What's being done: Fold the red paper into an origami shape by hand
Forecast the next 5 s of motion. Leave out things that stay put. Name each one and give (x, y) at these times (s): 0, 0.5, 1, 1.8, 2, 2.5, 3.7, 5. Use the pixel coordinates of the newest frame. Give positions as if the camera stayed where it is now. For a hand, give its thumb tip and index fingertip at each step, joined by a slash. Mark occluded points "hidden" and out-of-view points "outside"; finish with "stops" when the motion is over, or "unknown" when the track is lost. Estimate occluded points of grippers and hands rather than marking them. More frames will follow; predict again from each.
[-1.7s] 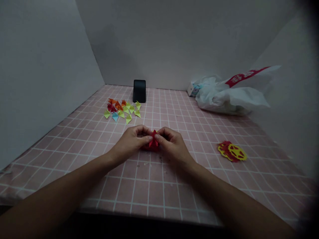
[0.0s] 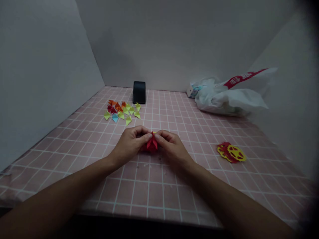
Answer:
red origami paper: (152, 141) (153, 142) (153, 142) (152, 144) (152, 144) (152, 144) (151, 130) (155, 135)
left hand: (153, 136)/(152, 137) (155, 136)/(152, 140) (154, 134)/(151, 141) (154, 136)/(153, 138) (153, 136)/(151, 140) (154, 136)/(152, 140) (148, 131)/(142, 129) (157, 139)/(153, 136)
right hand: (153, 135)/(154, 142) (154, 135)/(155, 144) (152, 137)/(155, 144) (152, 139)/(155, 145) (151, 139)/(154, 146) (151, 139)/(153, 145) (155, 135)/(158, 128) (156, 136)/(157, 139)

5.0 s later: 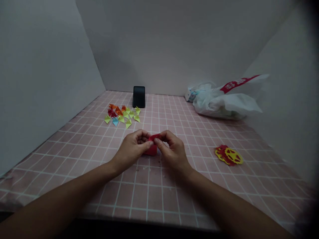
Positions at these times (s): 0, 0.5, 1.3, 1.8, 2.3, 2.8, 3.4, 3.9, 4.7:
left hand: (156, 142)/(152, 139) (156, 143)/(153, 141) (157, 143)/(154, 137) (156, 140)/(155, 143) (156, 141)/(155, 139) (152, 137)/(150, 135) (152, 137)/(151, 137) (149, 133)/(148, 136) (149, 135)/(146, 137)
right hand: (155, 139)/(156, 142) (155, 140)/(156, 142) (157, 137)/(159, 140) (156, 136)/(157, 143) (159, 133)/(161, 142) (158, 134)/(159, 141) (158, 134)/(159, 138) (154, 139)/(156, 144) (151, 143)/(153, 148)

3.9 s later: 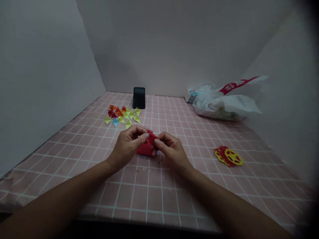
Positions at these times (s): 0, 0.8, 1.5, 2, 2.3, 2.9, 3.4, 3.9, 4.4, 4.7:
red origami paper: (151, 137) (150, 142) (150, 145) (150, 146) (151, 145) (152, 142) (153, 138) (153, 135) stops
left hand: (149, 134)/(147, 137) (149, 136)/(146, 138) (151, 138)/(147, 137) (150, 138)/(145, 135) (149, 138)/(146, 135) (151, 139)/(149, 132) (151, 138)/(146, 143) (153, 137)/(150, 142) (155, 140)/(153, 144) (157, 140)/(153, 145)

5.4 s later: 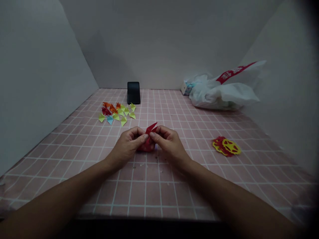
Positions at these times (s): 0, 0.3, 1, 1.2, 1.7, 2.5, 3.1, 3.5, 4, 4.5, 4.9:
red origami paper: (151, 129) (151, 129) (151, 130) (151, 131) (153, 133) (149, 135) (151, 131) (148, 132) (148, 132) (147, 132) (147, 135)
left hand: (151, 136)/(146, 140) (151, 136)/(146, 139) (149, 135)/(148, 140) (149, 136)/(148, 141) (149, 137)/(149, 143) (146, 134)/(143, 139) (143, 129)/(139, 135) (149, 136)/(147, 126) (145, 133)/(143, 133) (143, 132)/(141, 135) (147, 135)/(142, 136)
right hand: (149, 133)/(150, 138) (151, 133)/(151, 138) (152, 131)/(152, 138) (151, 132)/(150, 137) (149, 133)/(151, 138) (152, 129)/(156, 137) (154, 125)/(161, 137) (152, 127)/(158, 139) (148, 133)/(151, 139) (149, 135)/(148, 136) (147, 135)/(149, 141)

